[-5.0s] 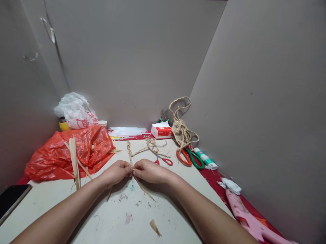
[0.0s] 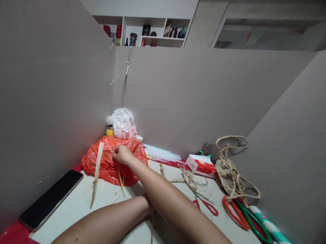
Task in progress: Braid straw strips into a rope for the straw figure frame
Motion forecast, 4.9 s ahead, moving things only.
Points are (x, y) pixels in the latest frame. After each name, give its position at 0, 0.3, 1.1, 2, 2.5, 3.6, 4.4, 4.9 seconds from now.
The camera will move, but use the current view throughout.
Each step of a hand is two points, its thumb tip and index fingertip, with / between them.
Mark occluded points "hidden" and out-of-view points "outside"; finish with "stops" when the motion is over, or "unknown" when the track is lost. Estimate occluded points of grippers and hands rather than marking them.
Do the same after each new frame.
narrow straw strip: (119, 175) (131, 161) outside outside outside hidden hidden hidden
right hand: (114, 155)/(115, 155) (131, 141)/(133, 140) (177, 201)/(178, 204) (174, 199)/(177, 203) (179, 205)/(182, 211) (180, 187)/(178, 192) (173, 197)/(173, 204) (171, 199)/(169, 204)

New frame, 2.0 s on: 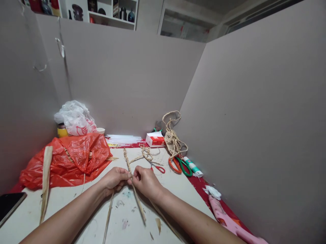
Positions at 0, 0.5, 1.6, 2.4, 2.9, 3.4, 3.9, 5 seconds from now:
left hand: (134, 175)/(131, 180) (133, 176)/(132, 180) (133, 176)/(131, 175) (131, 178)/(130, 175) (131, 178)/(131, 182) (133, 186)/(137, 182) (130, 174)/(131, 171) (132, 181)/(130, 186)
right hand: (134, 177)/(135, 179) (135, 181)/(138, 184) (136, 166)/(135, 171) (131, 176)/(132, 182) (131, 178)/(129, 184) (130, 179)/(136, 183) (131, 178)/(133, 181) (136, 183)/(139, 188)

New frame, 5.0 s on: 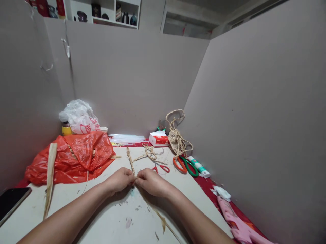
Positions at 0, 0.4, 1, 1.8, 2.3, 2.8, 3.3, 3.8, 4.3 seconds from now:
left hand: (135, 180)/(133, 184) (134, 180)/(132, 184) (138, 177)/(134, 182) (134, 184)/(135, 189) (142, 191)/(142, 190) (137, 179)/(137, 185) (135, 180)/(132, 185) (136, 181)/(134, 186) (139, 181)/(134, 183)
right hand: (139, 181)/(142, 186) (138, 184)/(138, 192) (139, 165)/(142, 174) (136, 179)/(138, 184) (135, 182)/(141, 184) (136, 181)/(137, 185) (139, 183)/(139, 189) (142, 183)/(144, 189) (138, 176)/(142, 186)

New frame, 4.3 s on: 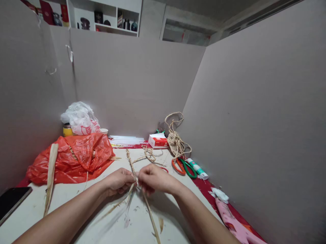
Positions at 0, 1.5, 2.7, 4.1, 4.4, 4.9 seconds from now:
left hand: (137, 182)/(133, 184) (142, 207)/(137, 213) (138, 182)/(133, 188) (137, 186)/(132, 191) (136, 188)/(135, 194) (144, 199)/(140, 208)
right hand: (137, 177)/(141, 187) (134, 184)/(135, 188) (142, 184)/(142, 189) (139, 185)/(142, 190) stops

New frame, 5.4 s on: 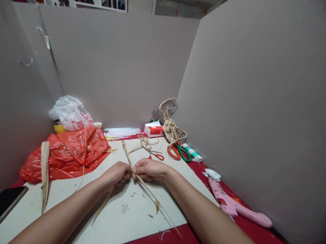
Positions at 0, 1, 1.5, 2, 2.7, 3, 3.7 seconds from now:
wide straw strip: (45, 176) (45, 176) (44, 179) (93, 144) (143, 203) (142, 207) (140, 214)
right hand: (133, 173)/(135, 178) (138, 152)/(140, 156) (42, 164)/(47, 162) (76, 126)/(88, 129) (139, 203)/(136, 194) (134, 196)/(137, 194) (132, 182)/(138, 186)

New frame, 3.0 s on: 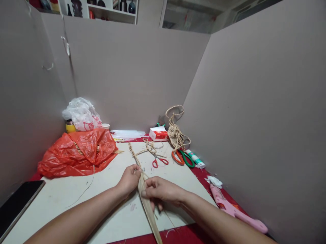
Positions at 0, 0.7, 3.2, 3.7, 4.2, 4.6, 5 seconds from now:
wide straw strip: (149, 207) (147, 212) (92, 168) stops
right hand: (143, 195)/(145, 194) (141, 183)/(146, 186) (97, 140)/(101, 148) (150, 169)/(154, 171) (146, 174)/(150, 172) (149, 172)/(149, 172) (149, 170)/(148, 172)

